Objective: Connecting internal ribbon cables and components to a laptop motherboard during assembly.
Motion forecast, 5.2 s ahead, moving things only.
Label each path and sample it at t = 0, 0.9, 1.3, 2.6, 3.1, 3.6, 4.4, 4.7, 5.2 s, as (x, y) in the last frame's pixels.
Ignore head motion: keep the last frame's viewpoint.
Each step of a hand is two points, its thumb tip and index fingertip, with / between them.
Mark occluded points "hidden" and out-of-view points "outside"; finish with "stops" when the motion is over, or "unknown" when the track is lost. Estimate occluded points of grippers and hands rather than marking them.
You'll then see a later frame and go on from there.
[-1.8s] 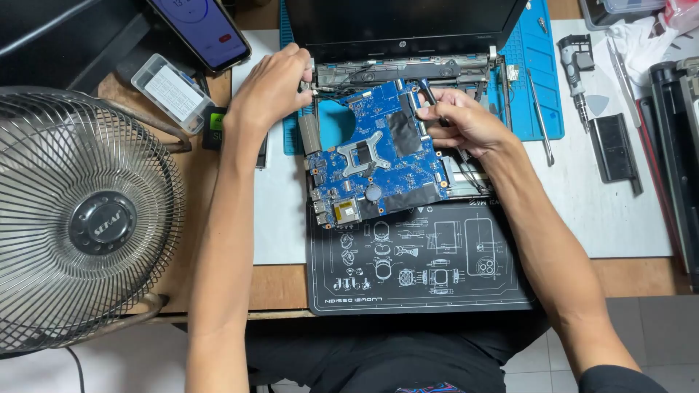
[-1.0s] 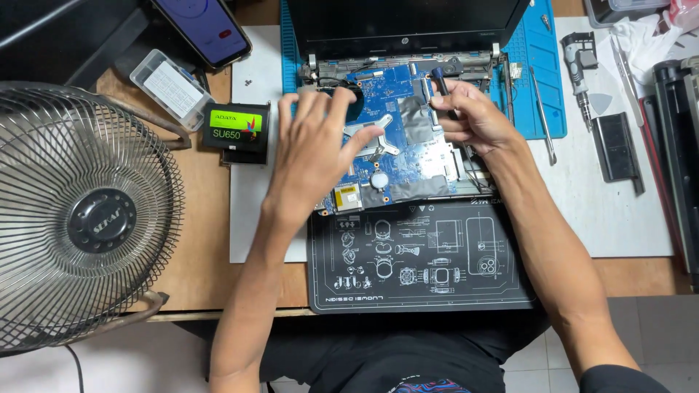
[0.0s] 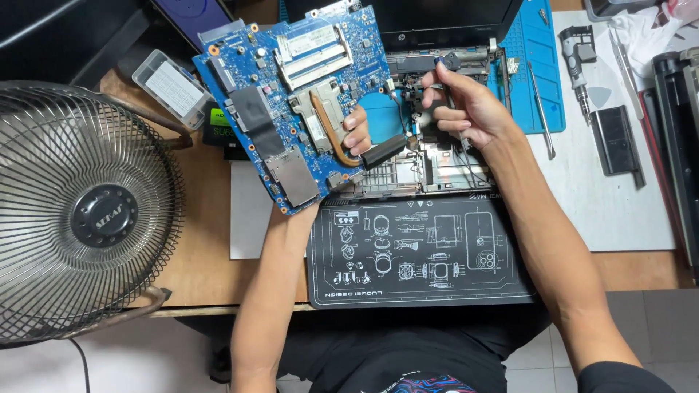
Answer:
blue laptop motherboard: (300, 107) (314, 116) (316, 113) (320, 116) (333, 123) (361, 137) (367, 175) (373, 177) (376, 172)
slim black screwdriver: (455, 115) (468, 116) (548, 82) (573, 131) stops
HP laptop screen lid: (426, 17) (426, 17) (426, 17) (426, 17) hidden hidden (442, 43) stops
left hand: (325, 101)/(346, 126) (315, 116)/(349, 135) (318, 116)/(350, 135) (315, 120)/(357, 136) (317, 131)/(360, 135) (319, 142)/(380, 140) (305, 127)/(353, 130) (296, 132)/(343, 136) (286, 161)/(330, 169)
right hand: (438, 67)/(423, 84) (493, 47)/(488, 61) (602, 1)/(585, 35) (531, 8)/outside unknown

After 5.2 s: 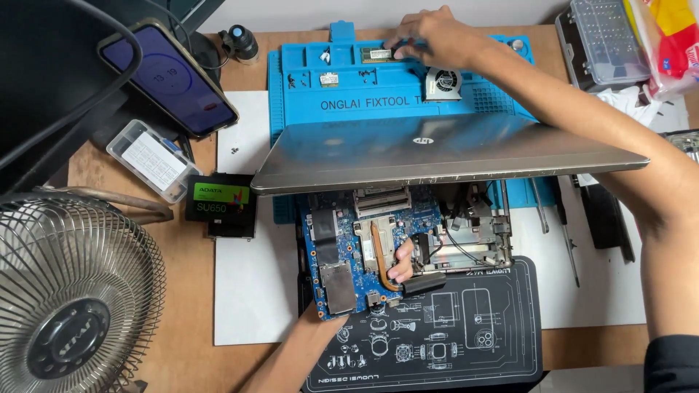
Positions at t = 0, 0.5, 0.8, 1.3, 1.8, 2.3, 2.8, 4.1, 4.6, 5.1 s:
blue laptop motherboard: (366, 242) (367, 247) (374, 236) (370, 220) (365, 223) (384, 233) (402, 250) (402, 269) (393, 265) (395, 267)
green RAM module: (378, 55) (380, 58) (399, 38) (563, 73) (538, 209) (444, 268) (452, 264) (435, 247) (427, 247) (429, 252)
left hand: (271, 231)/(318, 240) (275, 232)/(322, 244) (311, 183)/(363, 198) (337, 207)/(388, 231) (357, 214)/(394, 235) (334, 234)/(378, 249) (319, 254)/(365, 266) (347, 263)/(429, 265) (345, 259)/(435, 261) (350, 260)/(441, 270)
right hand: (399, 55)/(389, 47) (394, 62)/(389, 48) (417, 43)/(402, 27) (566, 77)/(567, 74) (538, 212)/(543, 199) (451, 270)/(450, 250) (463, 250)/(460, 247) (448, 253)/(438, 233) (441, 255)/(431, 236) (443, 262)/(432, 242)

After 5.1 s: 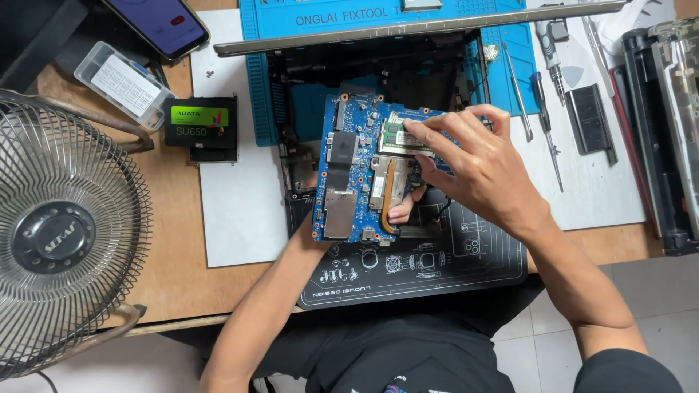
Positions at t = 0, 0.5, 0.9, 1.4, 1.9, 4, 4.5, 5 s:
blue laptop motherboard: (377, 170) (383, 179) (379, 210) (438, 302) (396, 189) (359, 137) stops
green RAM module: (406, 136) (421, 144) (430, 179) hidden hidden hidden hidden hidden
HP laptop screen lid: (415, 29) (415, 29) (415, 29) (415, 29) (415, 29) hidden hidden (373, 2)
left hand: (332, 167)/(422, 170) (316, 180)/(430, 175) (337, 218)/(426, 209) (417, 289)/(407, 186) (401, 184)/(387, 126) (460, 208)/(468, 160) (462, 207)/(471, 165) (460, 205)/(469, 166)
right hand: (422, 153)/(409, 126) (435, 158)/(429, 132) (437, 194)/(443, 162) (497, 263)/(469, 226) (439, 186)/(425, 161) unknown

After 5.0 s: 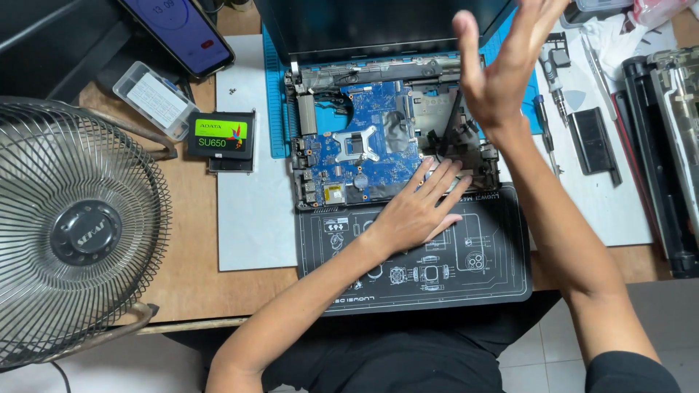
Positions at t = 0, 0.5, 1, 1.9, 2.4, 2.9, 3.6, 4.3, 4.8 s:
blue laptop motherboard: (363, 146) (363, 146) (368, 142) (366, 141) (365, 136) (362, 141) (372, 160) (385, 187) (386, 187)
black cable with metal connector: (328, 100) (328, 100) (328, 100) (328, 100) (328, 100) (312, 91) (310, 102) (324, 98) (329, 106)
left hand: (464, 214)/(472, 177) (339, 117)/(343, 110) (304, 107)/(301, 105) (308, 112)/(305, 102) (308, 112)/(301, 95) (296, 109)/(297, 93) (283, 97)/(293, 95) (296, 94)/(310, 85) (311, 97)/(317, 87)
right hand: (449, 28)/outside (426, 108)/(420, 95) (428, 115)/(424, 104) (408, 133)/(406, 116) (417, 129)/(419, 95) (411, 137)/(417, 98) (422, 138)/(413, 123) (421, 156)/(412, 142) (421, 155)/(413, 139)

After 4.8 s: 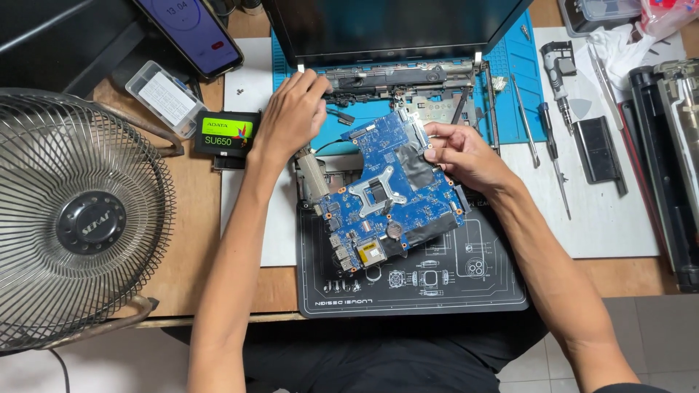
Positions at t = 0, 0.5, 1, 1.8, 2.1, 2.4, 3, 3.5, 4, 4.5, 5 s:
blue laptop motherboard: (389, 191) (388, 190) (389, 191) (389, 192) (389, 193) (390, 192) (389, 192) (390, 191) (390, 190) (383, 179) (382, 177)
black cable with metal connector: (333, 109) (335, 77) (348, 68) (356, 83) (362, 83) (352, 74) (325, 51) (354, 63) (350, 72) (336, 88) (318, 98)
left hand: (318, 101)/(324, 92) (323, 89)/(320, 85) (326, 77)/(339, 63) (344, 62)/(351, 60) (342, 70)/(352, 67) (377, 98)/(366, 74) (326, 48)/(325, 50) (336, 64)/(354, 47) (324, 76)/(341, 68) (298, 91)/(320, 88) (319, 113)/(328, 95)
right hand: (424, 161)/(416, 145) (424, 157)/(418, 143) (423, 158)/(417, 146) (423, 160)/(418, 149) (423, 160)/(419, 150) (422, 160)/(416, 149) (421, 159)/(416, 149) (422, 161)/(415, 149) (423, 159)/(417, 149) (426, 151)/(420, 133) (425, 150)/(420, 130)

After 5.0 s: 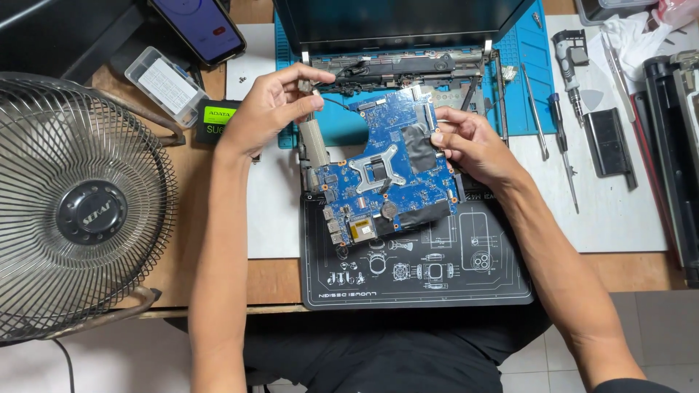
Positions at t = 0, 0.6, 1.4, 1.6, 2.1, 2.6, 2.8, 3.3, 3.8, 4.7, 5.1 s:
blue laptop motherboard: (387, 168) (376, 147) (369, 144) (367, 142) (362, 138) stops
left hand: (324, 101)/(333, 82) (318, 86)/(321, 75) (309, 89)/(310, 84) (310, 90)/(311, 84) (306, 89)/(307, 82) (304, 87)/(303, 81) (305, 88)/(304, 83) (304, 88)/(303, 80) (302, 87)/(302, 78) (302, 92)/(302, 74) (295, 88)/(298, 72)
right hand: (431, 140)/(427, 120) (424, 131)/(420, 114) (420, 128)/(421, 112) (419, 125)/(415, 111) (410, 121)/(411, 109) (408, 120)/(409, 101) (408, 119)/(408, 102) (404, 125)/(411, 97) (406, 123)/(412, 100) (404, 123)/(410, 92) (403, 124)/(406, 95)

